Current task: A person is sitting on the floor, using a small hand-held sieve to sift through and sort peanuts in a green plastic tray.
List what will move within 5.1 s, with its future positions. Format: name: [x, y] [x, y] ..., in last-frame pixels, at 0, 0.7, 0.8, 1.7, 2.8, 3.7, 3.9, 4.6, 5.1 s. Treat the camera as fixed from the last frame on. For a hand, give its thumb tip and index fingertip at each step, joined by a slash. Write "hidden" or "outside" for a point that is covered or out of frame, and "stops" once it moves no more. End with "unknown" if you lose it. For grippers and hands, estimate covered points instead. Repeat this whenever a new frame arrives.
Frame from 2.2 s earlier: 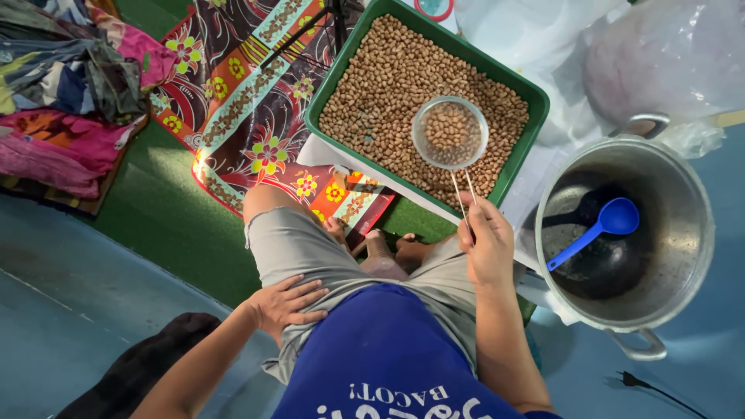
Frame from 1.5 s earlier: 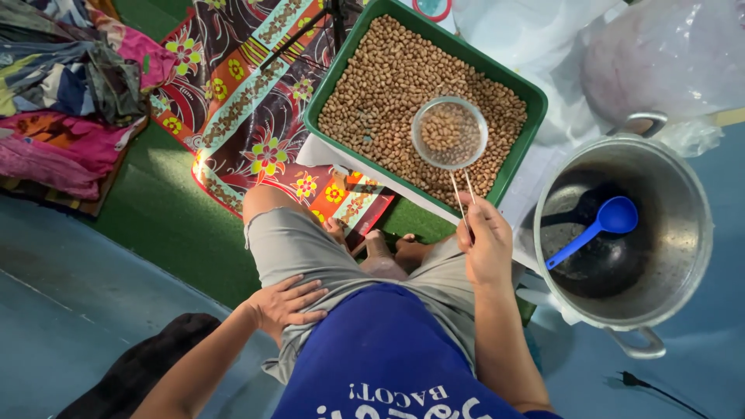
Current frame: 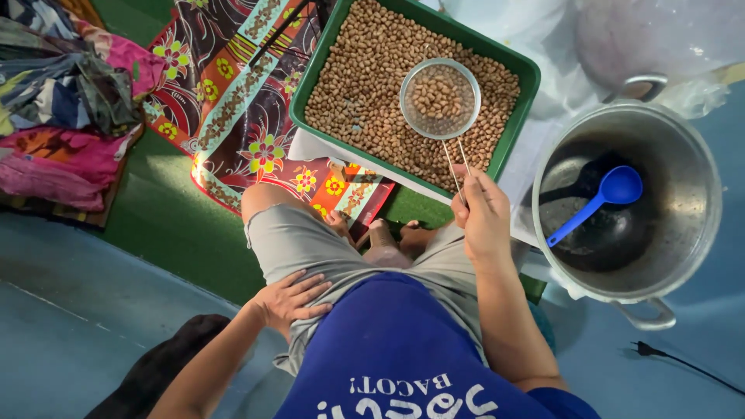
small metal mesh sieve: [441, 102] [441, 112] [439, 108] [441, 115] stops

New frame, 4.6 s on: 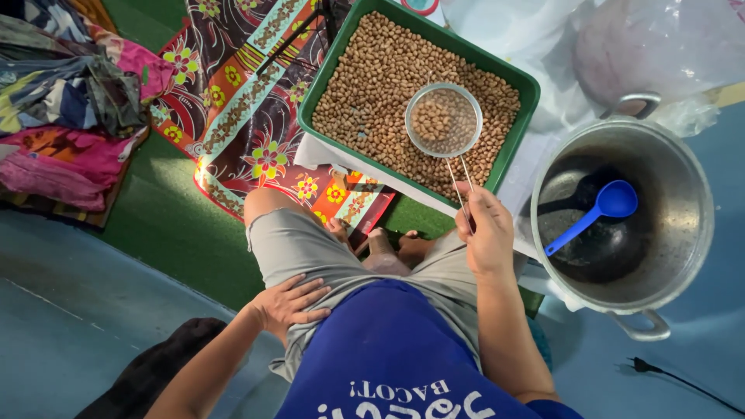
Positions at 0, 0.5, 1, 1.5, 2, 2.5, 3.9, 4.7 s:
left hand: [308, 340]/[335, 310] [303, 350]/[333, 310] stops

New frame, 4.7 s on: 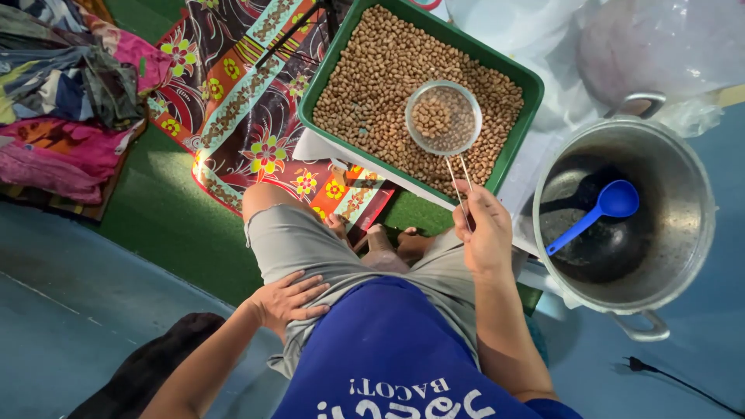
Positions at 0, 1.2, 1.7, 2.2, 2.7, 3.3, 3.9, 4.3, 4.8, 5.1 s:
small metal mesh sieve: [445, 121] [439, 125] [443, 120] [454, 128] [467, 126] [463, 126] [459, 127] [457, 127] [466, 121] [456, 123]
left hand: [300, 347]/[331, 307] [295, 352]/[331, 305] [301, 349]/[333, 301] [350, 332]/[365, 305] [361, 371]/[378, 352] [393, 393]/[403, 387] [429, 418]/outside [426, 418]/outside [421, 415]/outside [422, 414]/outside
right hand: [474, 193]/[458, 181] [475, 195]/[459, 183] [478, 193]/[462, 182] [493, 195]/[475, 185] [498, 198]/[480, 186] [496, 198]/[478, 186] [492, 196]/[474, 188] stops

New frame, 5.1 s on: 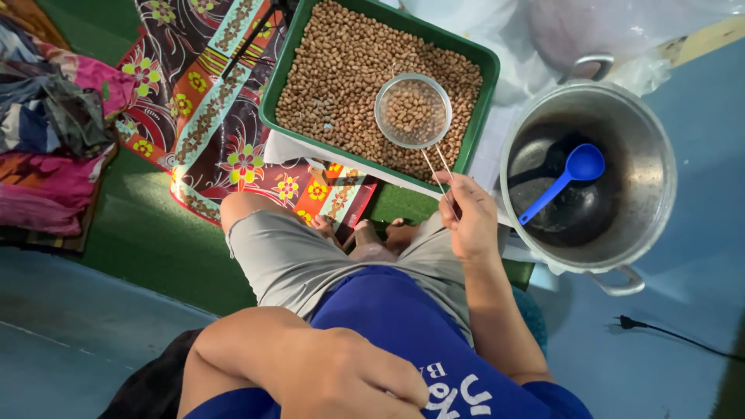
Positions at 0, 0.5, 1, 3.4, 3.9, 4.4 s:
small metal mesh sieve: [414, 114] [418, 111] [412, 114] [432, 105] [424, 104] [421, 107]

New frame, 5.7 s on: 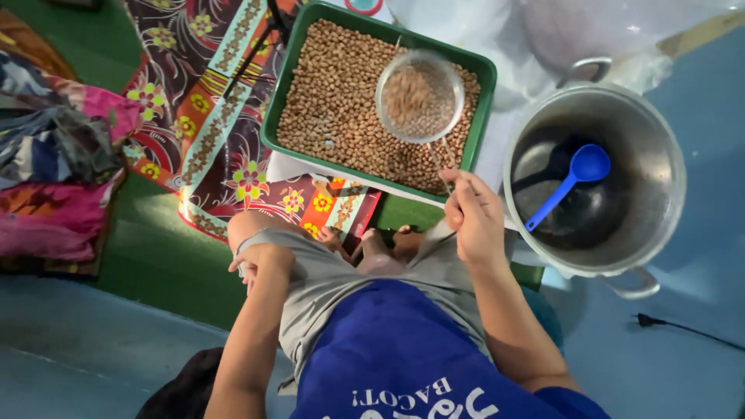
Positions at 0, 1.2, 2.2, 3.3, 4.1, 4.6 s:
small metal mesh sieve: [420, 100] [428, 125] [428, 126] [417, 122] [418, 126] [412, 128]
left hand: [264, 275]/[253, 279] [264, 271]/[249, 287] [222, 265]/[234, 272] [263, 267]/[258, 275] stops
right hand: [463, 182]/[444, 174] [458, 196]/[443, 187] [452, 197]/[437, 187] stops

